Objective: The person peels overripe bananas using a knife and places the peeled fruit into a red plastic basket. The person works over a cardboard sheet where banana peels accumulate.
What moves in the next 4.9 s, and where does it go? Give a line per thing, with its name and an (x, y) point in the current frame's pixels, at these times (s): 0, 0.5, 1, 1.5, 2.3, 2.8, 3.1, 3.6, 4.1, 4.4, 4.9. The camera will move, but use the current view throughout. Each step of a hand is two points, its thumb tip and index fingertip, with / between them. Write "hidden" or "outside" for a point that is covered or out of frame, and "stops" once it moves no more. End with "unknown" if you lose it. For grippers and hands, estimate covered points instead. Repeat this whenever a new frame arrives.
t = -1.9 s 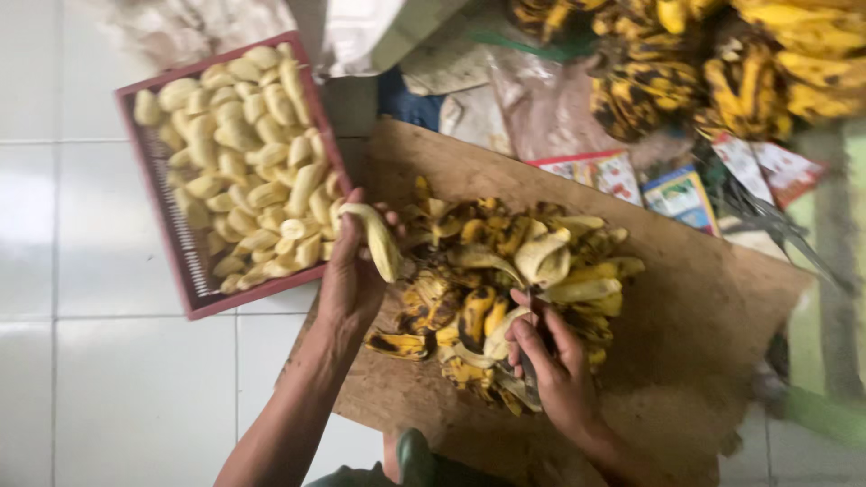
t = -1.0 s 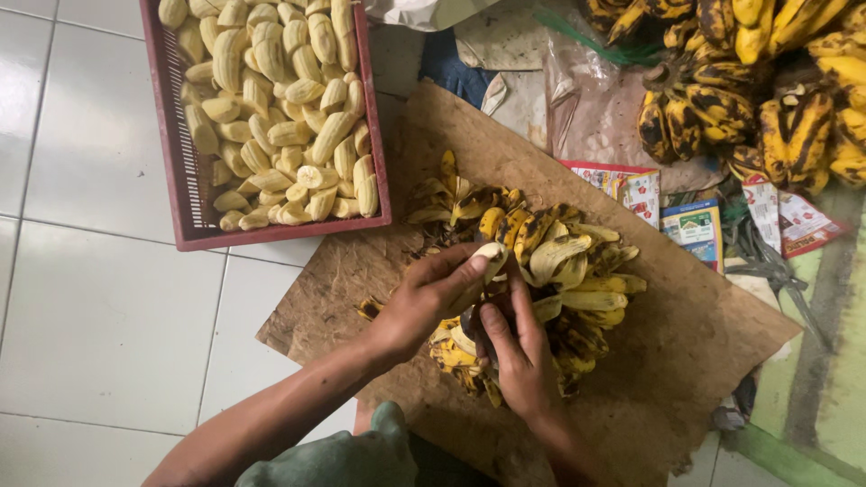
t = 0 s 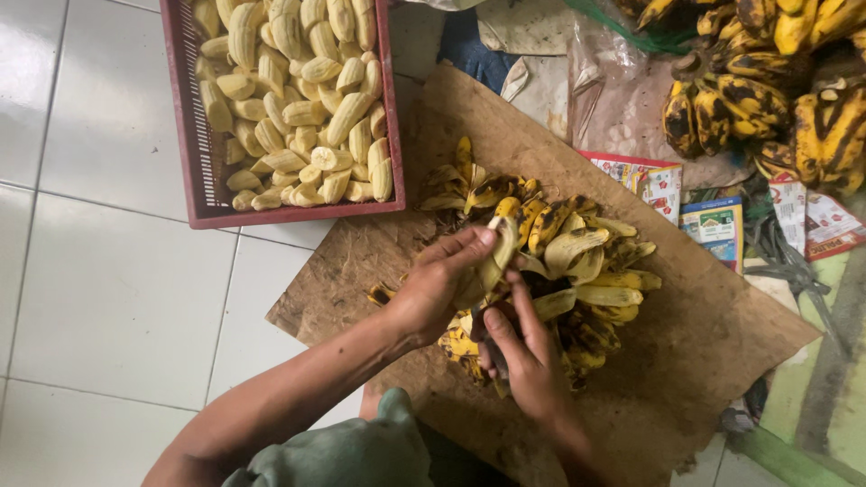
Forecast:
small knife with dark handle: (492, 331) (484, 308) (535, 328) (526, 331) (678, 338) (602, 294) (601, 265) (629, 319) (612, 280) (623, 310) (631, 298)
curved peeled banana: (495, 257) (467, 244) (285, 160) (305, 140) (296, 141) stops
small ripe banana: hidden hidden hidden hidden (545, 204) (592, 235) (586, 237) (559, 220) (569, 234) (582, 258) (531, 255)
left hand: (486, 238)/(506, 247) (451, 228)/(474, 236) (256, 139)/(278, 142) (308, 135)/(300, 92) (582, 226)/(590, 187) (594, 262)/(611, 215) (584, 258)/(606, 217) (560, 237)/(577, 198) (575, 259)/(592, 233) (577, 302)/(600, 233) (532, 264)/(536, 232)
right hand: (495, 318)/(506, 271) (467, 315)/(488, 274) (505, 325)/(525, 282) (500, 332)/(510, 284) (689, 307)/(678, 276) (615, 284)/(610, 249) (602, 272)/(604, 249) (659, 278)/(632, 277) (603, 292)/(613, 240) (630, 282)/(614, 244) (628, 266)/(610, 250)

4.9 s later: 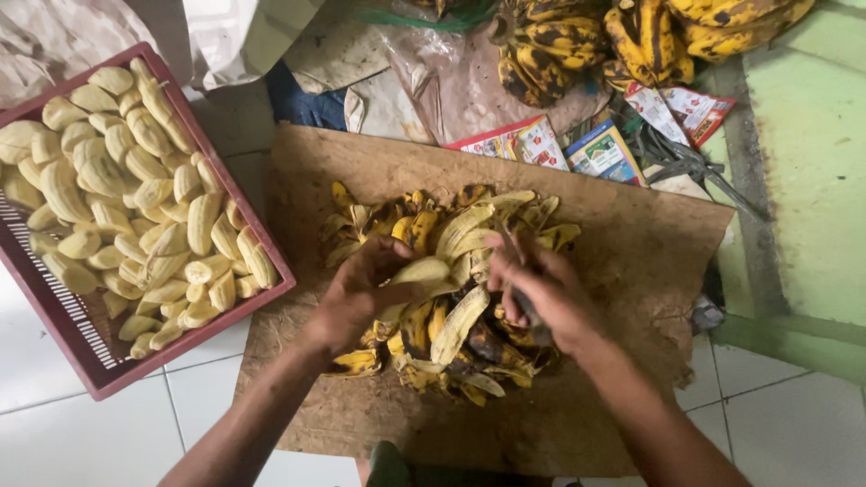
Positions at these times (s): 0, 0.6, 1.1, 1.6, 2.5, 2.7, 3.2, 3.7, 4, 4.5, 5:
small knife with dark handle: (520, 281) (468, 326) (405, 342) (378, 362) (374, 377) (385, 369) (403, 356) (511, 302) (598, 326) (587, 405) (561, 358)
small ripe banana: (414, 283) (406, 333) (314, 296) (342, 315) (329, 317) (341, 319) (283, 310) (78, 256) hidden hidden hidden
left hand: (419, 291)/(410, 260) (418, 350)/(419, 315) (301, 298)/(322, 264) (336, 322)/(356, 285) (319, 303)/(342, 305) (336, 309)/(355, 305) (275, 307)/(295, 285) (150, 258)/(62, 221) (378, 275)/(390, 257) (530, 344)/(552, 310) (529, 354)/(545, 309)
right hand: (500, 256)/(488, 242) (448, 316)/(428, 309) (400, 325)/(385, 291) (367, 349)/(368, 288) (360, 366)/(361, 306) (374, 355)/(368, 319) (372, 368)/(389, 315) (485, 304)/(482, 263) (596, 284)/(576, 265) (608, 357)/(577, 342) (566, 370)/(561, 326)

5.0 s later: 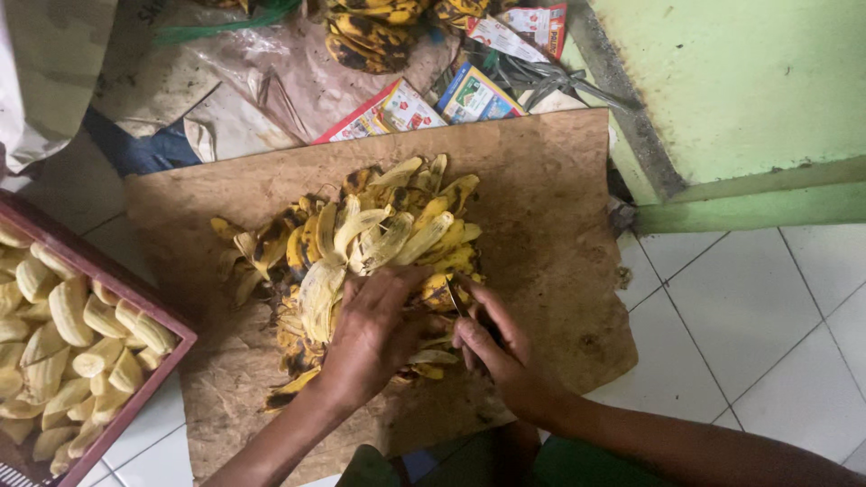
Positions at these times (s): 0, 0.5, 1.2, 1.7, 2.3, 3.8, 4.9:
small knife with dark handle: (463, 314) (463, 329) (437, 301) (468, 281) (436, 304) (443, 300) (295, 388)
small ripe banana: (430, 289) (400, 293) (392, 283) (380, 304) (360, 304) (366, 308) (215, 358)
left hand: (429, 322)/(425, 274) (407, 315)/(399, 281) (398, 304)/(405, 263) (401, 327)/(398, 295) (376, 309)/(364, 280) (370, 326)/(364, 290) (200, 363)/(220, 318)
right hand: (466, 324)/(457, 282) (466, 285)/(450, 301) (438, 307)/(416, 268) (454, 243)/(442, 253) (404, 312)/(402, 302) (415, 330)/(418, 317) (268, 379)/(254, 322)

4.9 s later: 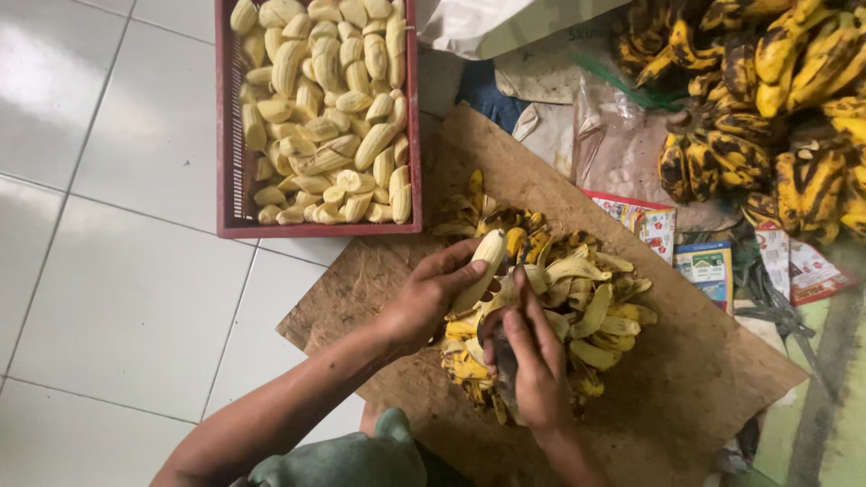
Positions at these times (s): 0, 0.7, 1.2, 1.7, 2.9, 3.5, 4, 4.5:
small knife with dark handle: (511, 338) (488, 331) (479, 329) (481, 336) (710, 413) (650, 445) (674, 400) (653, 419)
small ripe banana: hidden hidden hidden hidden hidden (666, 362) (664, 365) (660, 342)
left hand: (482, 264)/(501, 247) (488, 272)/(503, 262) (472, 238)/(486, 249) (478, 258)/(491, 266) (558, 252)/(581, 242) (651, 382)/(686, 361) (651, 367)/(680, 353) (649, 357)/(678, 337)
right hand: (515, 317)/(517, 271) (495, 305)/(512, 260) (477, 313)/(490, 266) (476, 310)/(470, 318) (717, 379)/(701, 355) (692, 422)/(659, 396) (695, 395)/(675, 375) (670, 379)/(636, 380)

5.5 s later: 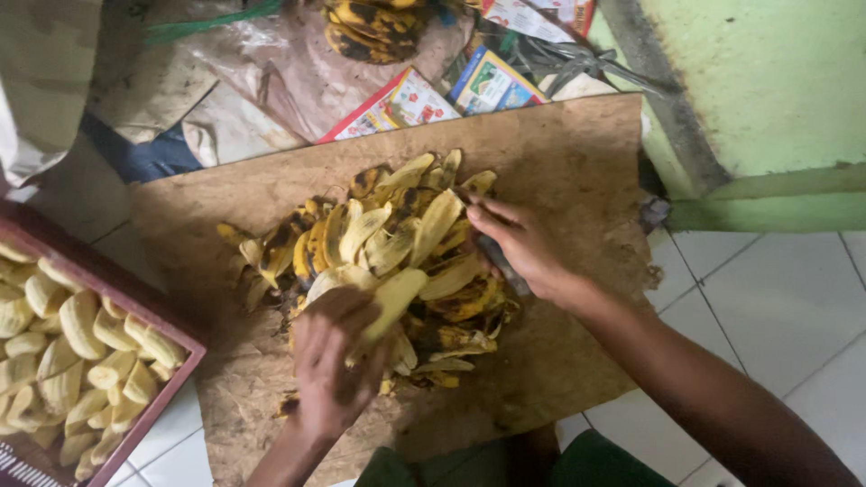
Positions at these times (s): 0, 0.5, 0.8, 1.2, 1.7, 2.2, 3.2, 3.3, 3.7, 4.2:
small knife with dark handle: (492, 250) (431, 315) (373, 366) (281, 418) (270, 423) (285, 435) (371, 341) (393, 316) (430, 278) (513, 283)
small ripe banana: (386, 308) (361, 335) (231, 350) (186, 389) (195, 403) (196, 393) outside outside outside hidden
left hand: (395, 325)/(377, 303) (358, 356)/(336, 320) (248, 373)/(234, 321) (174, 406)/(204, 352) (175, 423)/(211, 364) (173, 386)/(209, 373) outside/(9, 398) outside outside (453, 237)/(441, 167)
right hand: (469, 210)/(465, 190) (397, 333)/(401, 342) (346, 346)/(329, 312) (255, 412)/(242, 346) (244, 415)/(233, 350) (259, 437)/(249, 361) (347, 364)/(337, 292) (373, 339)/(356, 277) (399, 263)/(389, 217) (515, 235)/(493, 224)

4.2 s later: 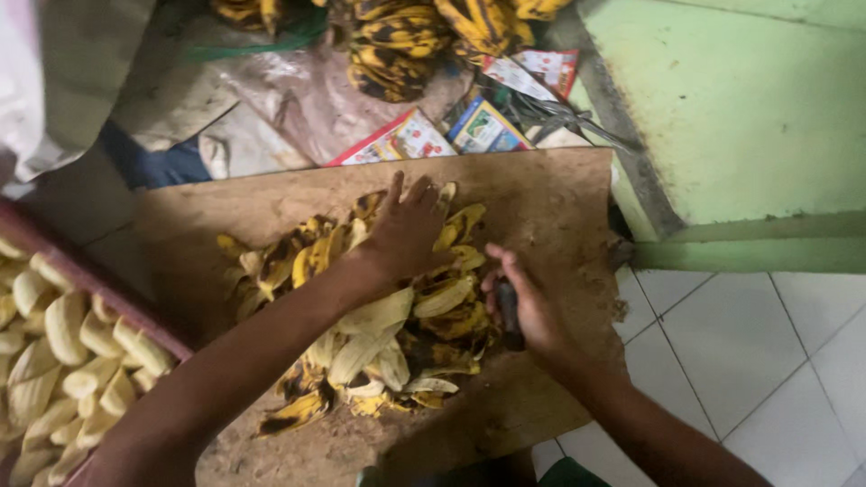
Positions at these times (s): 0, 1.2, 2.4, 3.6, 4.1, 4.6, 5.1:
small knife with dark handle: (507, 300) (503, 285) (465, 238) (289, 406) (298, 406) (288, 436) (263, 447)
small ripe banana: (430, 233) (414, 264) (381, 307) (206, 368) (230, 383) (203, 386) (147, 419)
left hand: (452, 258)/(445, 194) (428, 283)/(422, 252) (373, 331)/(362, 314) (203, 395)/(225, 353) (217, 401)/(253, 369) (185, 388)/(222, 373) (126, 429)/(171, 401)
right hand: (512, 256)/(489, 248) (495, 251)/(480, 267) (443, 236)/(447, 227) (263, 398)/(248, 338) (271, 395)/(257, 348) (270, 441)/(254, 368) (235, 472)/(218, 405)

